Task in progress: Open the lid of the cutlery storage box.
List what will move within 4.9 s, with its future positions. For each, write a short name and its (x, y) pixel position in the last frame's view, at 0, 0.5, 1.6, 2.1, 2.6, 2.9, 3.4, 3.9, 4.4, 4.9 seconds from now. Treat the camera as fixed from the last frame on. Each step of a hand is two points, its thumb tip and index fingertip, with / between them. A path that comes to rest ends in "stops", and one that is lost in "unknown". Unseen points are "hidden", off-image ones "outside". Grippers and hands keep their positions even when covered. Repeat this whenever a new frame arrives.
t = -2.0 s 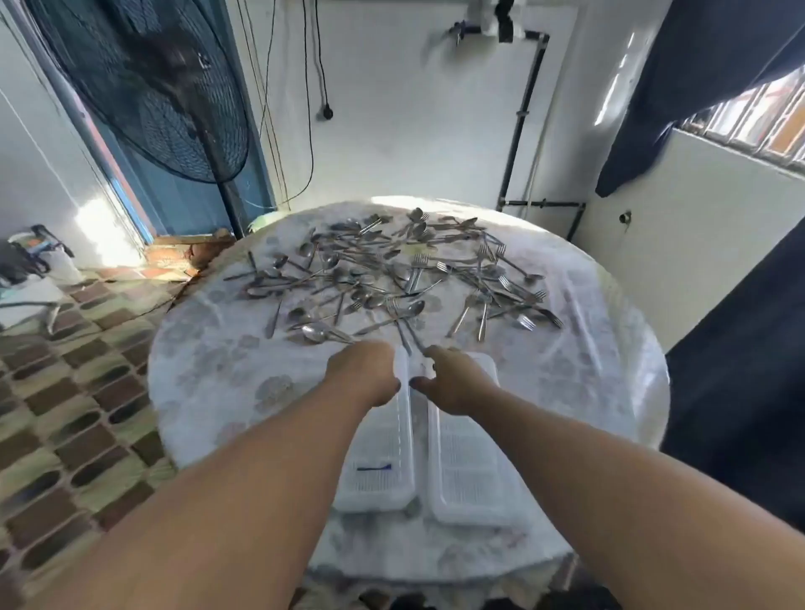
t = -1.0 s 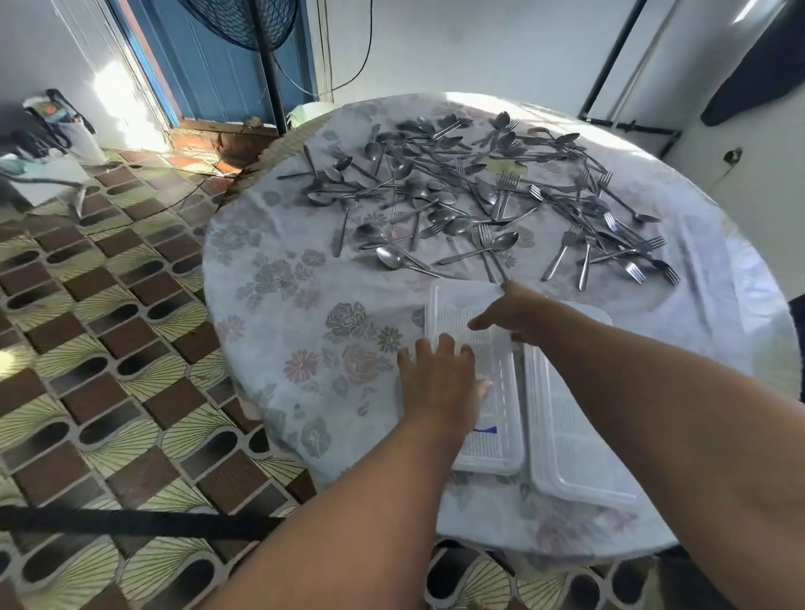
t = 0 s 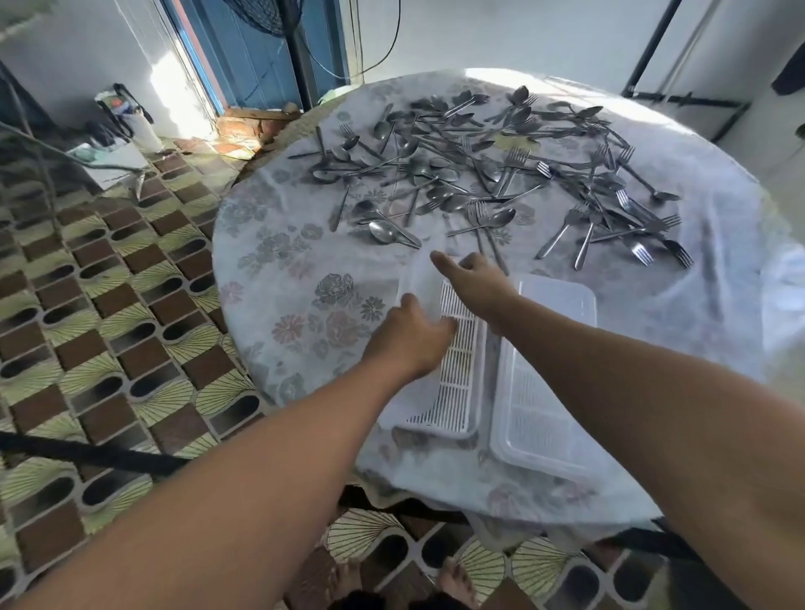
clear ribbed plastic lid: (419, 342) (334, 346) (331, 348) (331, 348) (331, 348) (331, 348) (331, 348) (331, 348) (331, 348) hidden
clear ribbed plastic lid: (548, 375) (548, 375) (546, 374) (548, 371) (547, 354) (500, 301) (311, 296) (356, 355) (377, 363) (351, 361)
left hand: (451, 318)/(416, 308) (337, 322)/(308, 296) (574, 408)/(556, 361) (611, 406)/(569, 357) (609, 382)/(573, 333) (515, 283)/(497, 263) (280, 264)/(288, 264) (306, 327)/(307, 327) (333, 300)/(327, 288) (324, 274)/(321, 266)
right hand: (434, 251)/(454, 273) (451, 269)/(458, 281) (552, 301)/(593, 296) (567, 293)/(589, 303) (611, 263)/(589, 280) (612, 255)/(577, 276) (365, 263)/(376, 256) (351, 286)/(369, 277) (337, 321)/(363, 277) (338, 268)/(368, 258)

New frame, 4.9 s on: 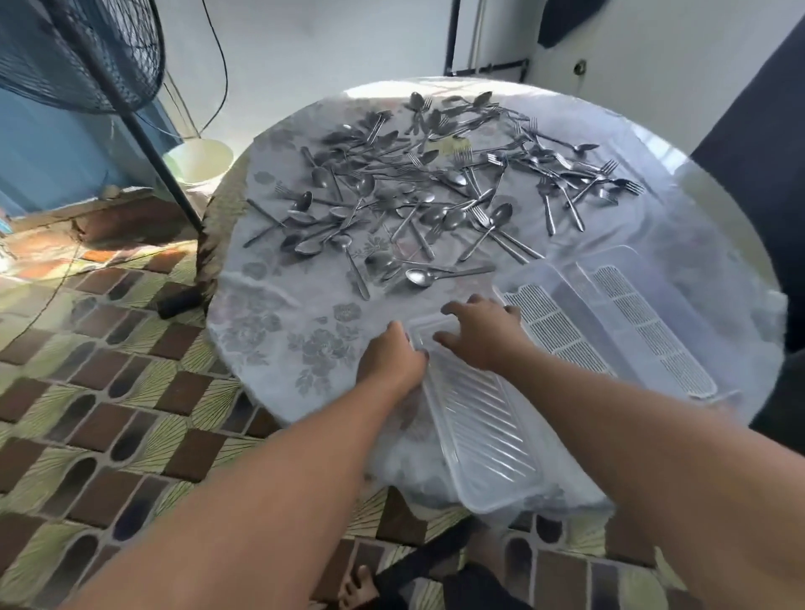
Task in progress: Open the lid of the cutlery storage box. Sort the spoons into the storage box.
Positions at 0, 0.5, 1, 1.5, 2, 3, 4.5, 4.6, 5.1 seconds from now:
clear ribbed plastic lid: (478, 415) (472, 398) stops
bunch of steel spoons: hidden hidden (396, 254) (356, 266) (349, 261) (287, 215) (307, 225) (306, 223) (326, 196)
bunch of steel spoons: hidden hidden (437, 280) (432, 255) (415, 252) (329, 236) (355, 227) (360, 226) (411, 219)
left hand: (422, 348)/(405, 341) (419, 288)/(417, 292) (394, 255)/(395, 262) (366, 226)/(366, 232) (359, 267)/(347, 262) (289, 219)/(289, 225) (318, 221)/(319, 242) (309, 215)/(318, 239) (329, 195)/(337, 205)
right hand: (433, 333)/(443, 309) (445, 297)/(447, 278) (449, 273)/(443, 270) (435, 256)/(430, 254) (416, 252)/(420, 256) (330, 240)/(326, 235) (346, 225)/(347, 234) (351, 220)/(350, 229) (399, 215)/(398, 219)

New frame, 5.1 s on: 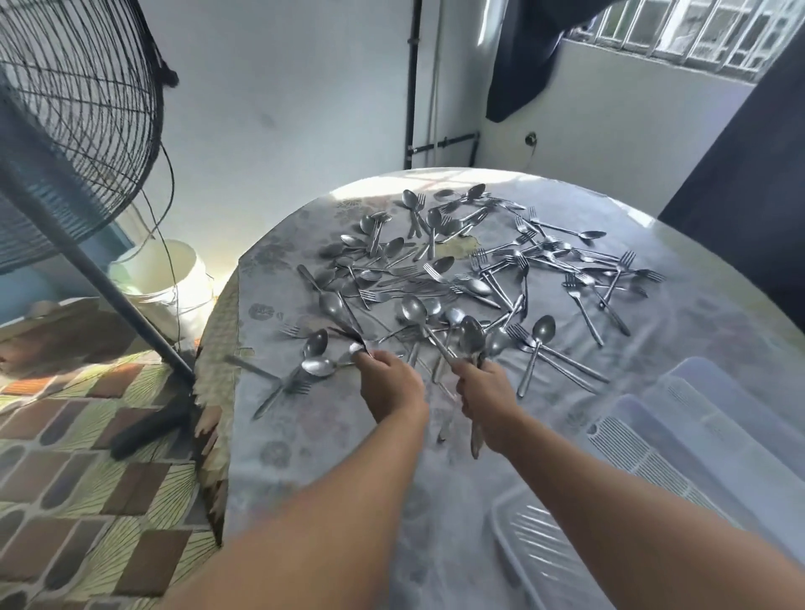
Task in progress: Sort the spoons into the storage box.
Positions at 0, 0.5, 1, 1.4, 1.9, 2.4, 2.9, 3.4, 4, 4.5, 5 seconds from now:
bunch of steel spoons: (365, 355) (560, 384) (637, 450) (661, 475) (667, 480) (690, 501) (668, 493) (678, 495) (656, 492) (641, 484) (647, 483)
bunch of steel spoons: (473, 371) (662, 420) (744, 502) (713, 509) (698, 516) (716, 487) (683, 494) (698, 499) (673, 487) (657, 480) (657, 480)
left hand: (371, 356)/(377, 360) (566, 396)/(571, 401) (652, 445)/(643, 452) (647, 466)/(676, 508) (649, 463)/(665, 497) (686, 462)/(684, 482) (662, 472)/(625, 451) (661, 465)/(664, 480) (666, 493)/(629, 461) (672, 506)/(617, 457) (668, 504)/(625, 444)
right hand: (455, 365)/(459, 374) (628, 414)/(642, 422) (714, 497)/(723, 504) (695, 492)/(694, 510) (661, 466)/(638, 469) (680, 455)/(673, 465) (655, 475)/(643, 452) (664, 477)/(663, 481) (649, 462)/(644, 451) (654, 484)/(628, 437) (660, 464)/(631, 430)

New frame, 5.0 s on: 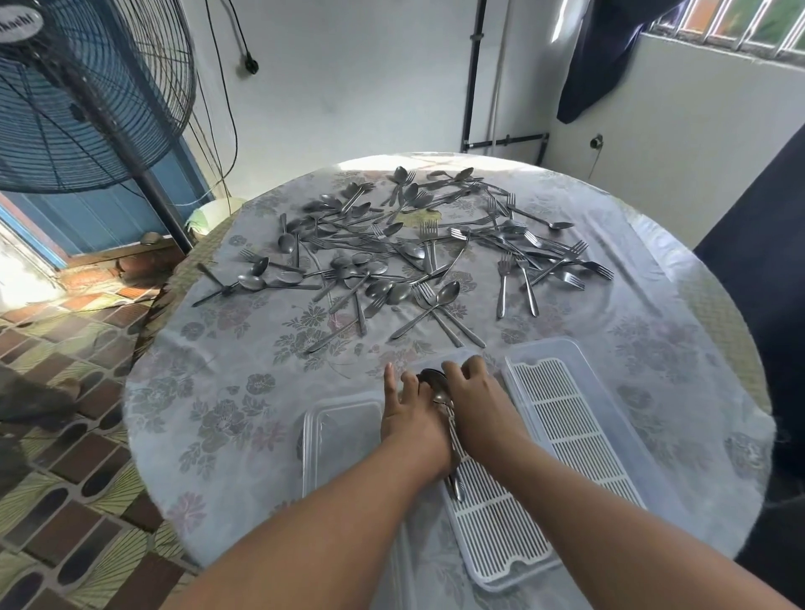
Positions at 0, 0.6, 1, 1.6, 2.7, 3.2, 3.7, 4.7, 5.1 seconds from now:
bunch of steel spoons: (447, 421) (451, 427) (453, 432) (464, 414) stops
bunch of steel spoons: (455, 421) (459, 430) (466, 434) (476, 421) stops
bunch of steel spoons: hidden hidden hidden hidden (242, 276) (274, 286) (262, 283) (267, 261) (242, 262)
bunch of steel spoons: hidden hidden hidden hidden hidden hidden (325, 270) (315, 232) (304, 274)
left hand: (456, 443)/(449, 390) (458, 426)/(445, 390) (447, 423)/(430, 396) (418, 347)/(417, 351) (244, 301)/(239, 312) (291, 277)/(282, 297) (283, 282)/(267, 295) (266, 265)/(261, 273) (253, 267)/(243, 265)
right hand: (466, 410)/(449, 374) (461, 394)/(456, 372) (445, 412)/(443, 398) (442, 364)/(439, 350) (278, 308)/(287, 307) (308, 285)/(307, 267) (315, 279)/(315, 275) (305, 233)/(311, 247) (297, 273)/(310, 272)

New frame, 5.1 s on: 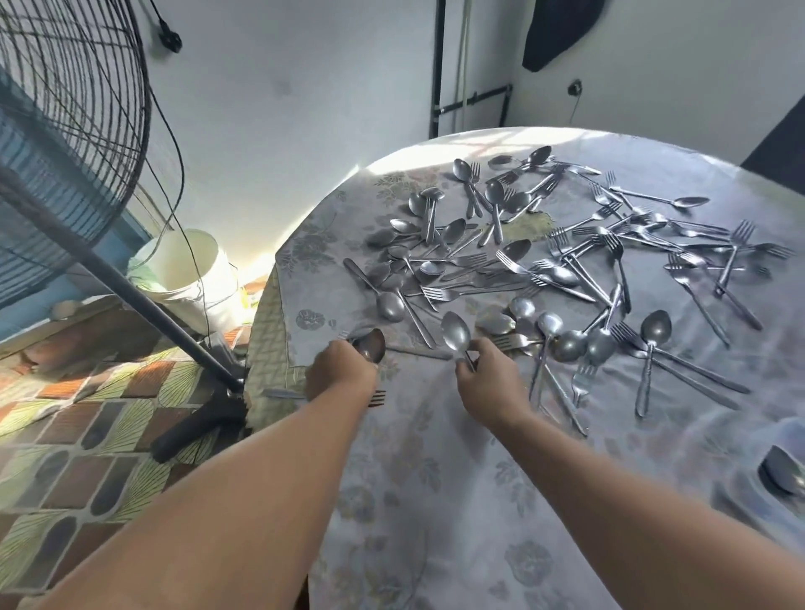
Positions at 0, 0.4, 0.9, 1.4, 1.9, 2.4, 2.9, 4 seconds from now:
bunch of steel spoons: (358, 358) (395, 370) (469, 310) (543, 379) (553, 378) (598, 429) (728, 465) outside
bunch of steel spoons: (467, 355) (537, 340) (553, 354) (596, 358) (615, 368) (655, 407) (783, 429) outside
left hand: (371, 360)/(349, 359) (394, 364)/(380, 360) (465, 316)/(459, 315) (560, 367)/(530, 377) (560, 368)/(549, 380) (599, 423)/(620, 427) (714, 450)/(739, 452) outside
right hand: (462, 358)/(466, 347) (524, 350)/(546, 345) (546, 357)/(556, 369) (595, 365)/(591, 382) (614, 370)/(610, 392) (641, 409)/(635, 433) (766, 445)/(762, 467) outside

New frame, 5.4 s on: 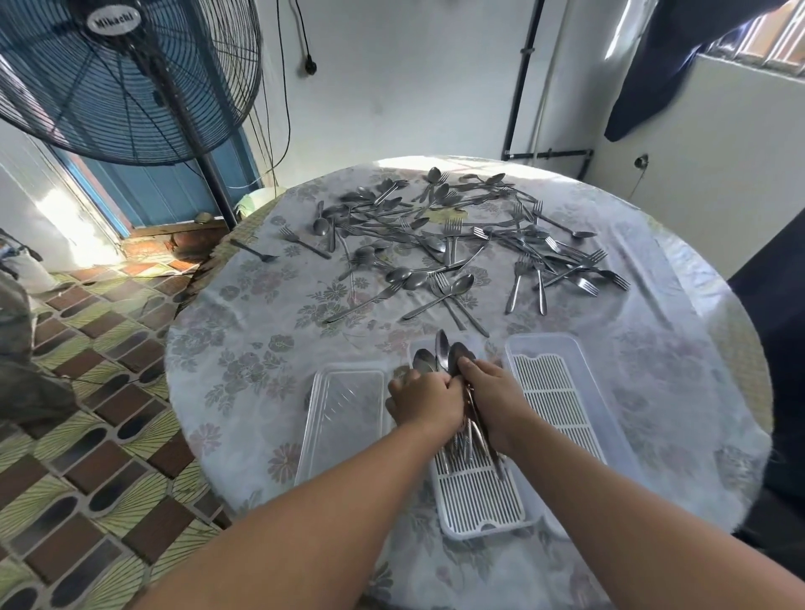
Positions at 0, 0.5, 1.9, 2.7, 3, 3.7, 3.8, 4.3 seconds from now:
bunch of steel spoons: (450, 396) (445, 401) (450, 397) (463, 380) (463, 380) hidden hidden hidden
bunch of steel spoons: (470, 400) (457, 401) (465, 396) (464, 377) (464, 377) hidden hidden hidden
left hand: (455, 371)/(455, 395) (430, 389)/(423, 390) (459, 410)/(455, 360) (356, 291)/(357, 299) (338, 275)/(338, 282) (381, 266)/(385, 269) (389, 264)/(387, 266) (394, 274)/(391, 267)
right hand: (462, 361)/(448, 369) (455, 370)/(457, 359) (461, 395)/(461, 348) (393, 302)/(390, 306) (356, 285)/(354, 287) (417, 285)/(415, 266) (421, 284)/(419, 270) (422, 258)/(423, 257)

